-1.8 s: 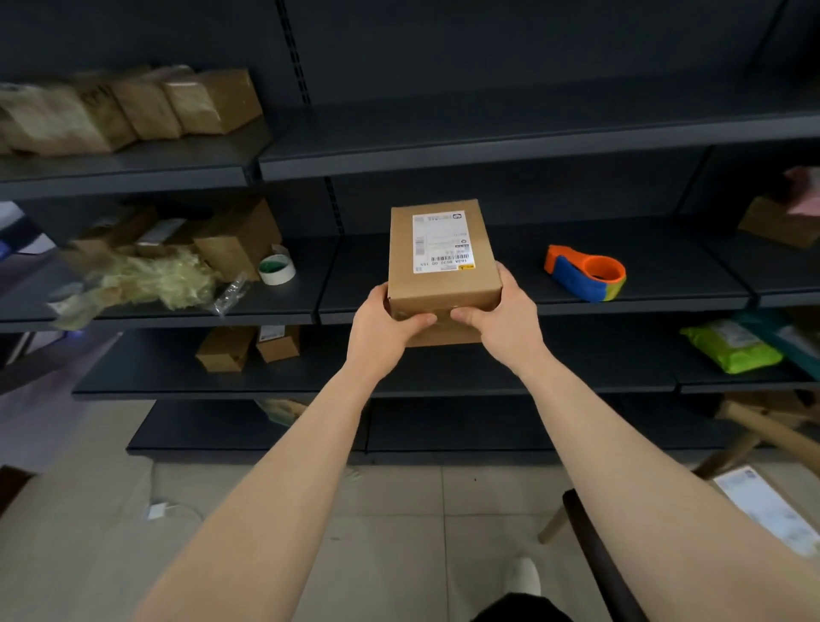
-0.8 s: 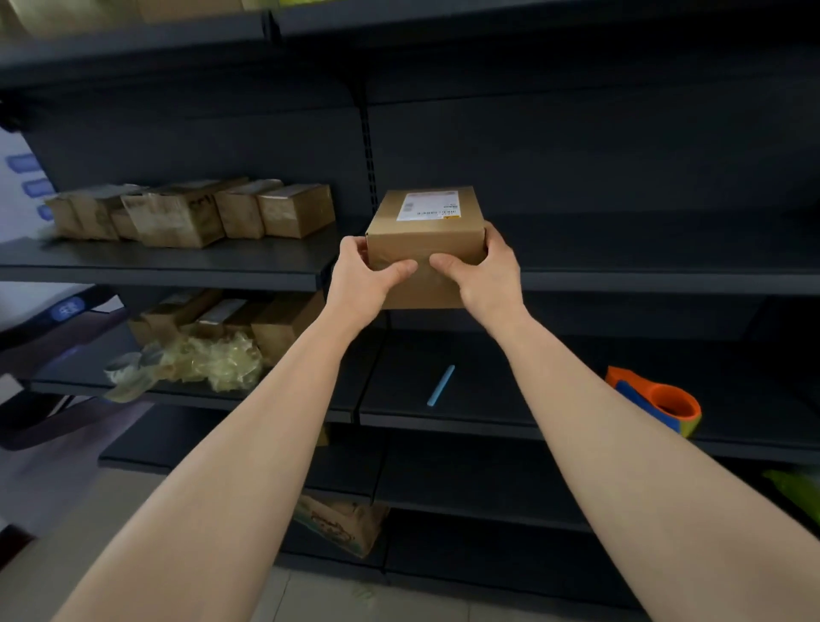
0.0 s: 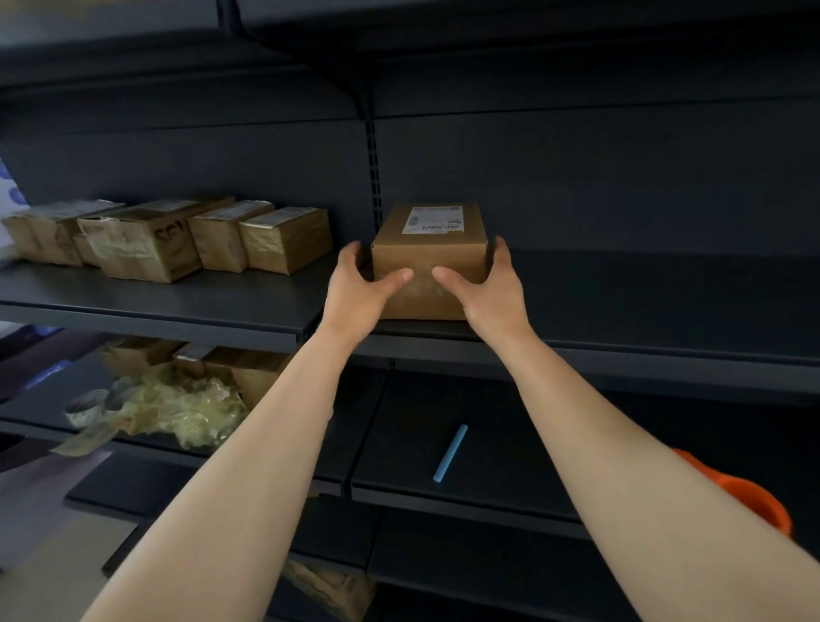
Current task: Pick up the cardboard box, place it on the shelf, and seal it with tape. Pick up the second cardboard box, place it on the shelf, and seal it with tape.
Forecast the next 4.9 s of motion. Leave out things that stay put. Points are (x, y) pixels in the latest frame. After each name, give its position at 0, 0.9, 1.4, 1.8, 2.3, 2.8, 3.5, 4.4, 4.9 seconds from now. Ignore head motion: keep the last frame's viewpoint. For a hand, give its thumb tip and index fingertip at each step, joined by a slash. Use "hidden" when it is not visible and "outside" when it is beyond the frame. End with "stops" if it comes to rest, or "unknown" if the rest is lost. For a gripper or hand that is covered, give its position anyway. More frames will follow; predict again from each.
large cardboard box with white label: (432, 257) (415, 264) stops
small cardboard box with white label: outside outside outside outside outside outside outside (572, 492) (541, 463)
left hand: (411, 270)/(365, 242) outside unknown
right hand: (435, 265)/(496, 232) outside unknown

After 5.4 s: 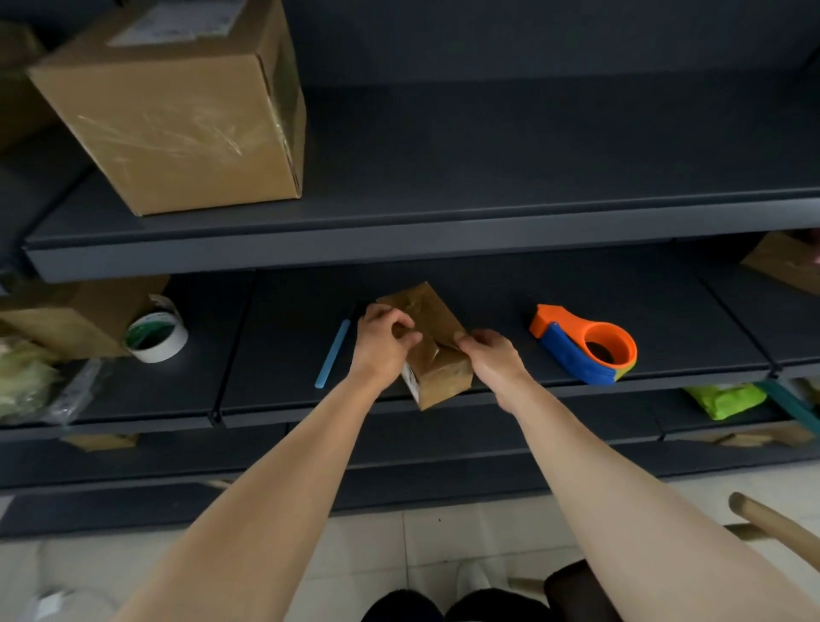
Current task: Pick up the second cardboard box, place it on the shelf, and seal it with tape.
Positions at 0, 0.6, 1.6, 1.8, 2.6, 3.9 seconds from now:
orange and blue tape dispenser: (586, 345) (586, 345) (586, 345) (586, 345) (575, 343) (535, 394)
left hand: (419, 331)/(413, 324) (417, 335)/(418, 336) (425, 340)/(426, 328) (427, 343)/(427, 327) (440, 336)/(441, 327) (434, 275)/(430, 287)
right hand: (459, 328)/(464, 330) (450, 328)/(450, 331) (446, 334)/(451, 324) (444, 343)/(451, 326) (575, 359)/(586, 357) (529, 386)/(536, 391)

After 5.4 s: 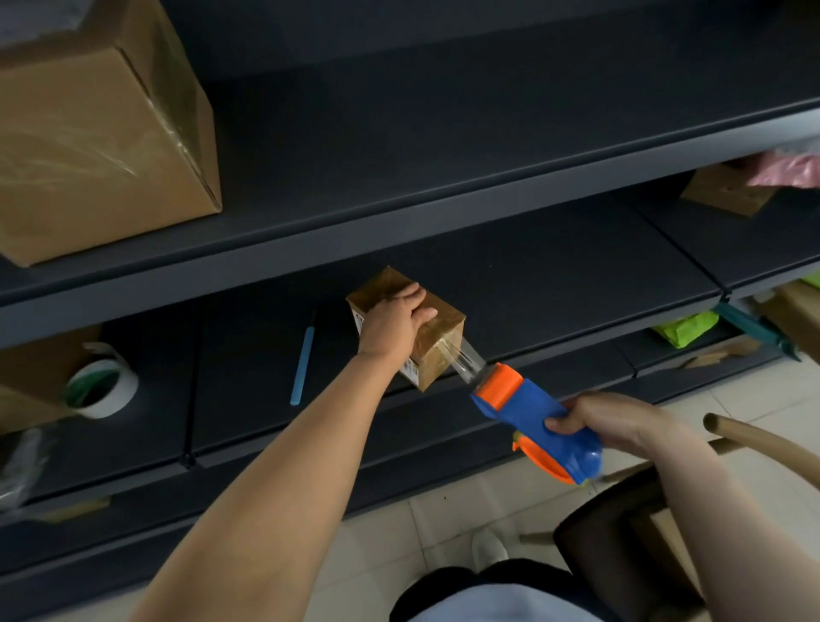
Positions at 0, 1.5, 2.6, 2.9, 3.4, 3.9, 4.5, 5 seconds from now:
small cardboard box with white label: (410, 327) (424, 324) (421, 353) (406, 341) (406, 337) (410, 337) (417, 331) (416, 328)
orange and blue tape dispenser: (538, 423) (540, 357) (498, 330) (535, 344) (521, 347) (520, 350) (521, 356) (532, 391)
left hand: (431, 305)/(422, 286) (396, 338)/(430, 315) (429, 303)/(433, 306) (360, 290)/(362, 308) (365, 291)/(359, 295) (361, 294)/(349, 293) (433, 315)/(384, 287) (438, 312)/(401, 291)
right hand: (544, 434)/(538, 435) (531, 343)/(549, 348) (494, 327)/(496, 328) (530, 336)/(540, 343) (510, 341)/(525, 351) (511, 345)/(526, 351) (509, 351)/(521, 359) (514, 385)/(518, 388)

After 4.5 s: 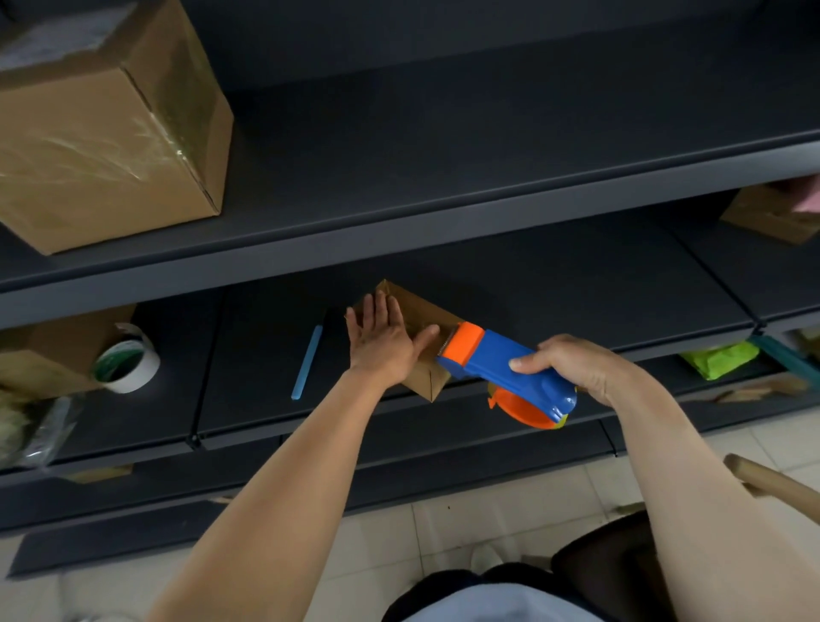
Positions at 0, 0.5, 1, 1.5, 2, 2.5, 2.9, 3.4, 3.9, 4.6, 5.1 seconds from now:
small cardboard box with white label: (416, 339) (415, 336) (409, 328) (406, 331) (410, 333) (409, 326) (408, 324) (398, 334) stops
orange and blue tape dispenser: (509, 375) (519, 411) (505, 407) (510, 353) (479, 339) (488, 398) (478, 389) (457, 344) (514, 406) (489, 397) (489, 394)
left hand: (433, 324)/(388, 293) (437, 322)/(405, 298) (457, 339)/(416, 312) (400, 282)/(389, 314) (398, 287)/(402, 279) (405, 285)/(402, 276) (435, 311)/(403, 275) (402, 284)/(377, 294) (380, 293)/(361, 298) (442, 340)/(392, 295) (441, 341)/(392, 294)
right hand: (503, 368)/(516, 377) (508, 403)/(513, 406) (488, 389)/(497, 395) (490, 328)/(501, 340) (462, 315)/(475, 328) (475, 380)/(481, 391) (464, 373)/(474, 380) (438, 320)/(453, 331) (501, 389)/(512, 402) (473, 377)/(486, 384) (471, 374)/(484, 380)

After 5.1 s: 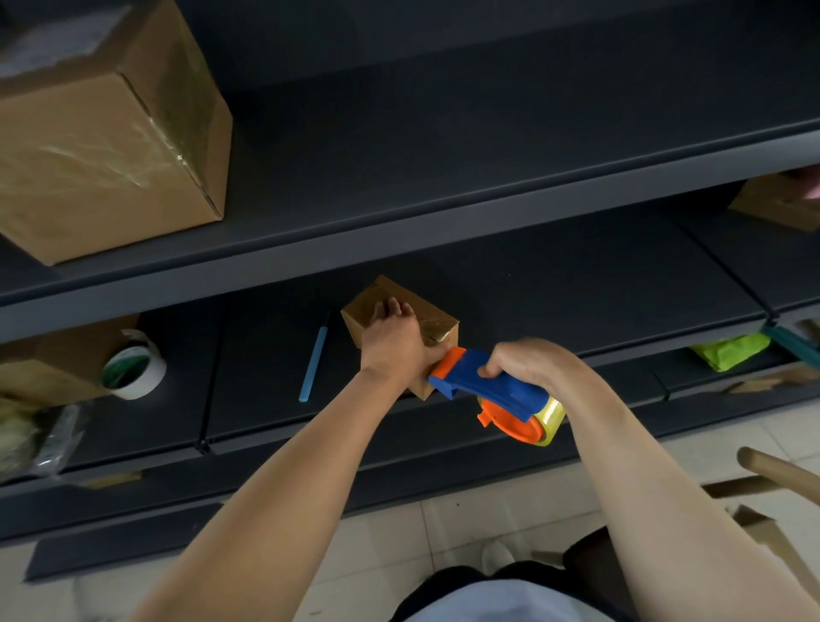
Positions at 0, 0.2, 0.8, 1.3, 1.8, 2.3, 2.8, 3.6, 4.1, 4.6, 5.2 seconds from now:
small cardboard box with white label: (402, 332) (402, 331) (403, 333) (402, 333) (415, 321) (418, 318) (404, 328) (405, 352) (407, 349) stops
orange and blue tape dispenser: (500, 394) (501, 395) (517, 397) (516, 323) stops
left hand: (449, 341)/(398, 294) (449, 340)/(398, 293) (453, 343)/(398, 294) (445, 340)/(399, 293) (423, 299)/(397, 303) (391, 309)/(394, 312) (365, 314)/(358, 306) (381, 325)/(363, 345) (339, 329)/(355, 346) (334, 322)/(337, 332) (385, 328)/(353, 312)
right hand: (480, 373)/(494, 379) (482, 375)/(495, 381) (491, 376)/(502, 385) (501, 332)/(515, 336) (425, 328)/(481, 298) (424, 314)/(434, 312) (406, 328)/(425, 336) (409, 321)/(439, 321) (429, 306)/(449, 311) (430, 305)/(445, 309) (464, 320)/(448, 325)

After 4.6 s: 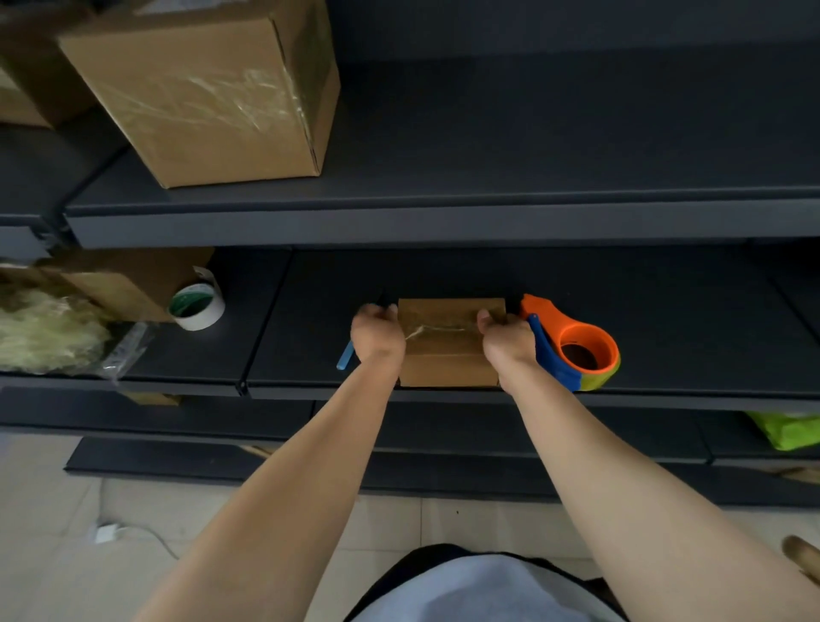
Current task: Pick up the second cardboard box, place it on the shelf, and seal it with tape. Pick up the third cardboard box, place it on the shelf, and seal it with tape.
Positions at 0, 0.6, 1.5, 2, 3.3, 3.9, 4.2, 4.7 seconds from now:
small cardboard box with white label: (451, 342) (454, 341) (443, 326) (443, 327) (451, 98) (469, 88) stops
left hand: (387, 300)/(387, 311) (436, 316)/(408, 295) (450, 381)/(409, 332) (416, 451)/(376, 368) (435, 123)/(379, 79) (422, 58)/outside (515, 100)/outside outside
right hand: (484, 304)/(497, 312) (515, 327)/(497, 329) (455, 372)/(472, 333) (431, 442)/(484, 374) (447, 111)/(496, 65) (446, 40)/outside (566, 71)/outside outside

